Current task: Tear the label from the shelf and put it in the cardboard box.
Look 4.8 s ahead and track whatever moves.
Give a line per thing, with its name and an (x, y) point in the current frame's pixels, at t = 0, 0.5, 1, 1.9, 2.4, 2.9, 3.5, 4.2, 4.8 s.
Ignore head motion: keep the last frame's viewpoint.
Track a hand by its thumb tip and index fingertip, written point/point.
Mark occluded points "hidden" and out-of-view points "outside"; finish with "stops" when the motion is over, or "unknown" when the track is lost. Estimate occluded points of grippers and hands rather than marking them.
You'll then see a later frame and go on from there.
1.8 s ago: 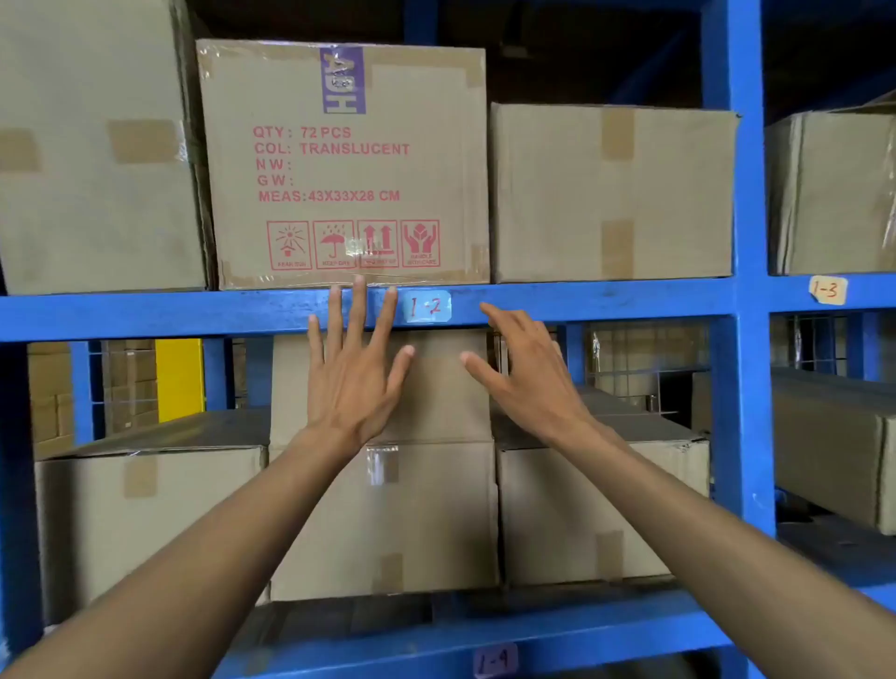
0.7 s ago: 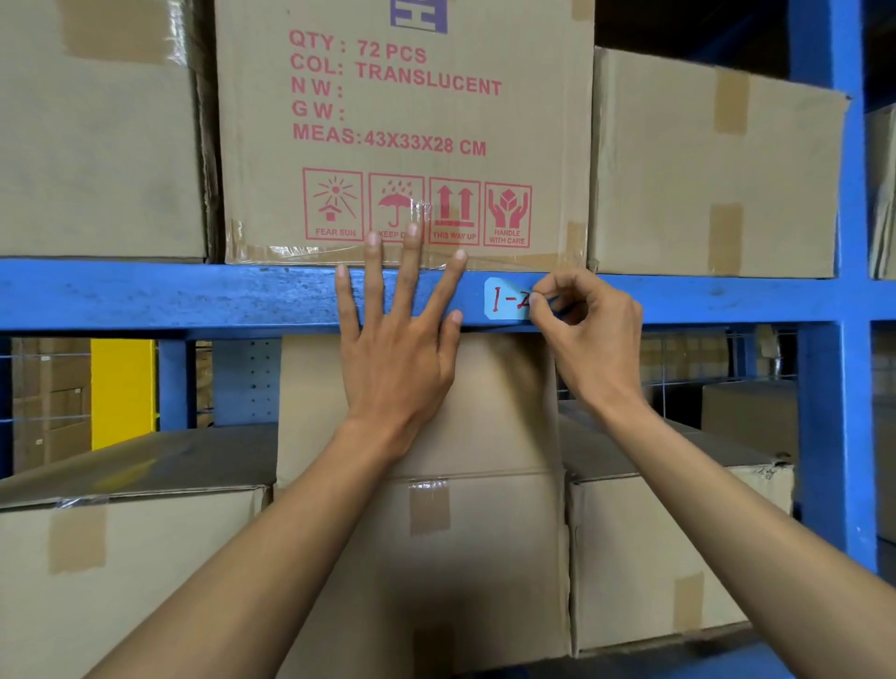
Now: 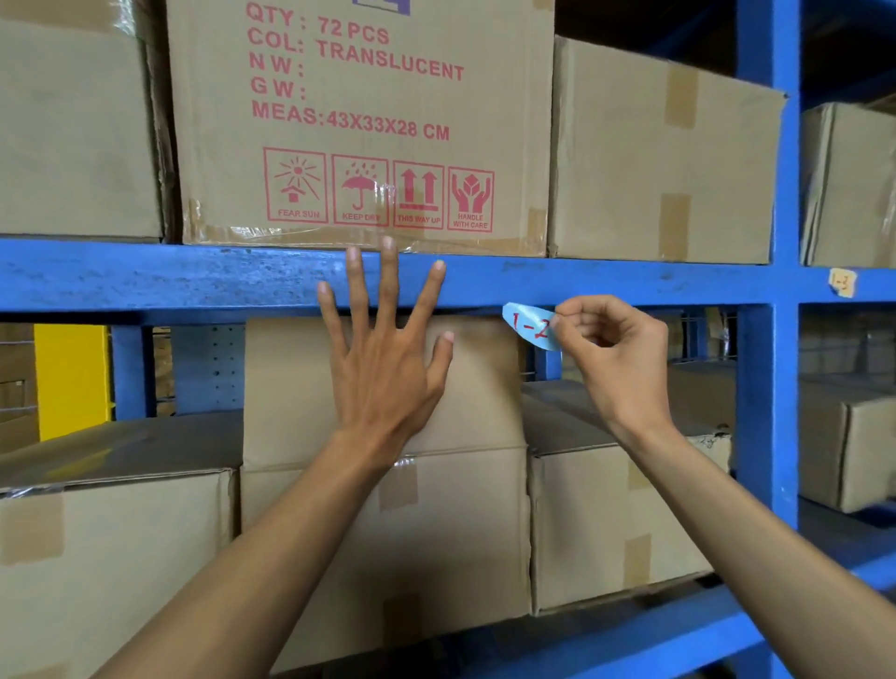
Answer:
light blue label marked 1-2: (531, 326) (645, 502) (756, 658) outside outside outside outside outside outside
left hand: (443, 329)/(433, 259) (600, 576)/(587, 512) outside/(645, 611) outside/(732, 636) outside outside outside stops
right hand: (557, 323)/(556, 314) (674, 522)/(681, 493) (801, 678)/(806, 655) outside outside outside outside outside outside

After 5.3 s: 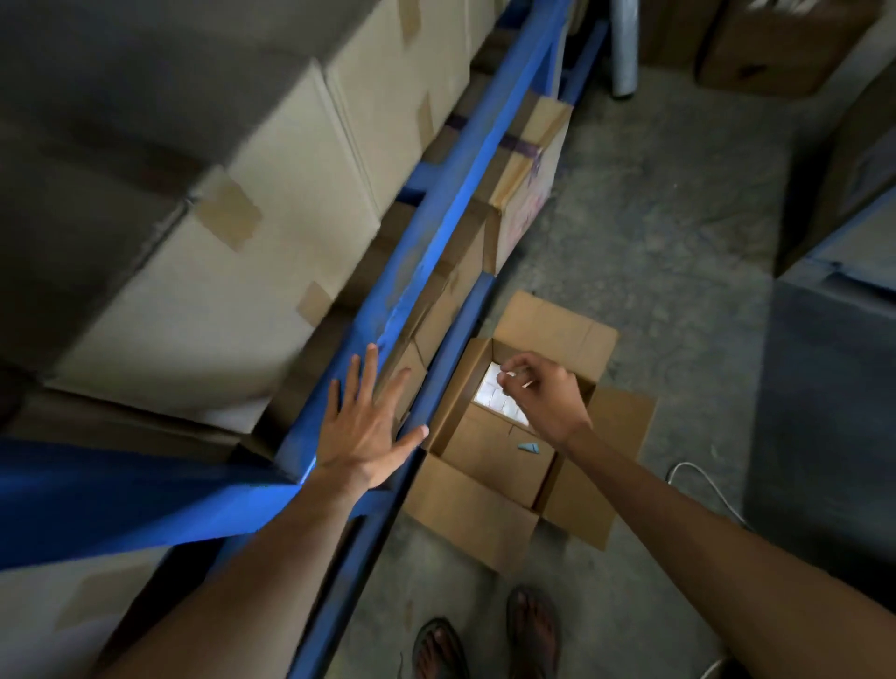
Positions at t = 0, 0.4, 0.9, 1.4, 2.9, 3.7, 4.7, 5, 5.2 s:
purple label marked 1-4: hidden hidden hidden hidden outside (511, 429) (512, 421) (494, 455) (494, 455)
left hand: (423, 426)/(402, 364) (397, 448)/(353, 357) unknown
right hand: (503, 377)/(502, 375) (421, 356)/(431, 300) unknown

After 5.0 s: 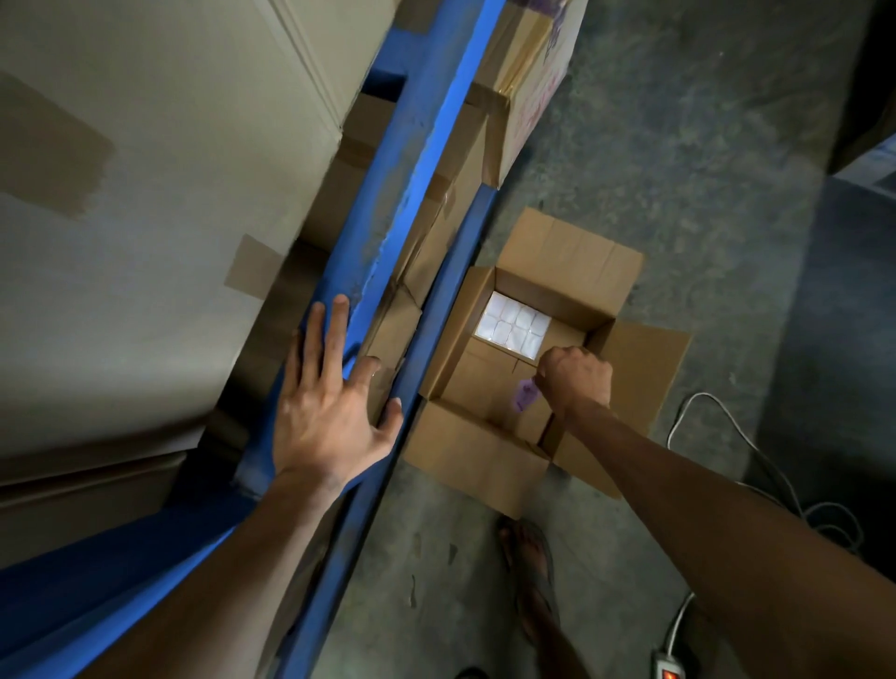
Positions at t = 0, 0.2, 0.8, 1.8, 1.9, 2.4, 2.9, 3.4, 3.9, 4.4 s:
salmon pink label marked 1-5: hidden hidden hidden hidden hidden hidden hidden (539, 409) (531, 400) (525, 379)
left hand: (391, 395)/(364, 371) (394, 397)/(369, 343) (421, 429)/(393, 332) unknown
right hand: (544, 373)/(552, 369) (537, 368)/(543, 367) (522, 383)/(529, 338) unknown

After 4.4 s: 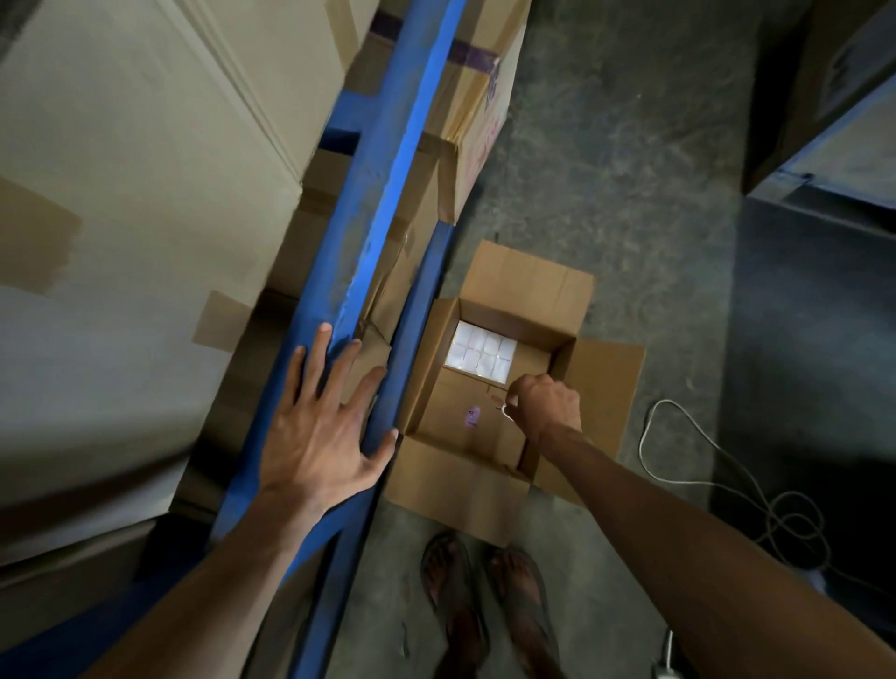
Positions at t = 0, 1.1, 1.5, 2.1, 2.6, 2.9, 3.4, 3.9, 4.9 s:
salmon pink label marked 1-5: (498, 403) (480, 428) stops
left hand: (391, 429)/(371, 370) (410, 441)/(380, 357) (312, 466)/(215, 224) unknown
right hand: (511, 399)/(512, 393) (474, 394)/(483, 355) (446, 340)/(477, 119) unknown

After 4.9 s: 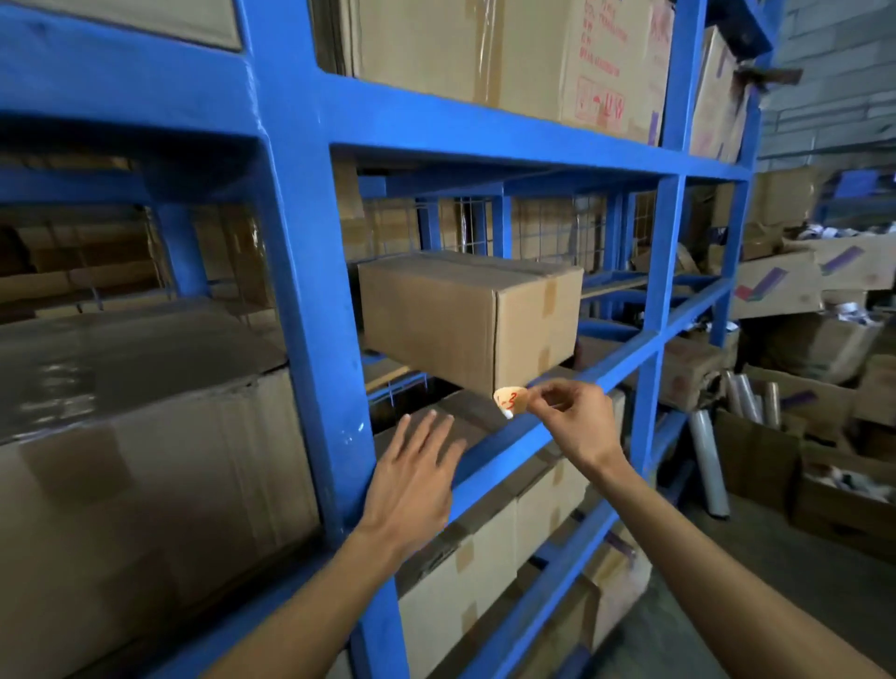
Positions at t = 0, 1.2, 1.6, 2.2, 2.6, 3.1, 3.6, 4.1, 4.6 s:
pale orange label marked 1-3: (511, 400) outside outside outside outside outside outside outside hidden
left hand: (446, 484)/(458, 438) outside/(500, 641) outside outside outside outside outside outside outside
right hand: (529, 396)/(525, 402) outside outside outside outside outside outside outside unknown

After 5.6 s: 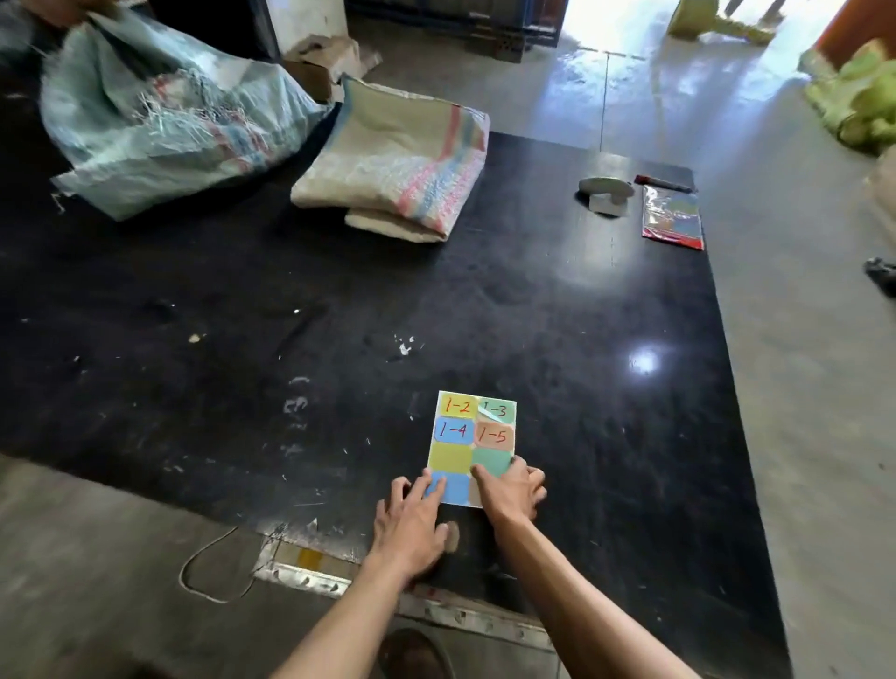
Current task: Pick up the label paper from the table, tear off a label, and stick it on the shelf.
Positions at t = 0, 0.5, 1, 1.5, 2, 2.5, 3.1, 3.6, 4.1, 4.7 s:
sheet of multicolored labels: (472, 448) (455, 451) (443, 458) (361, 428) outside hidden hidden hidden hidden hidden
mint green label marked 1-3: (496, 410) (473, 404) (448, 404) (349, 368) outside hidden hidden hidden hidden hidden
left hand: (444, 520)/(440, 472) (427, 531)/(440, 480) (414, 550)/(429, 498) (314, 458)/(284, 449) outside unknown
right hand: (476, 463)/(505, 463) (483, 436)/(502, 451) (465, 424)/(475, 442) (366, 410)/(360, 410) outside unknown

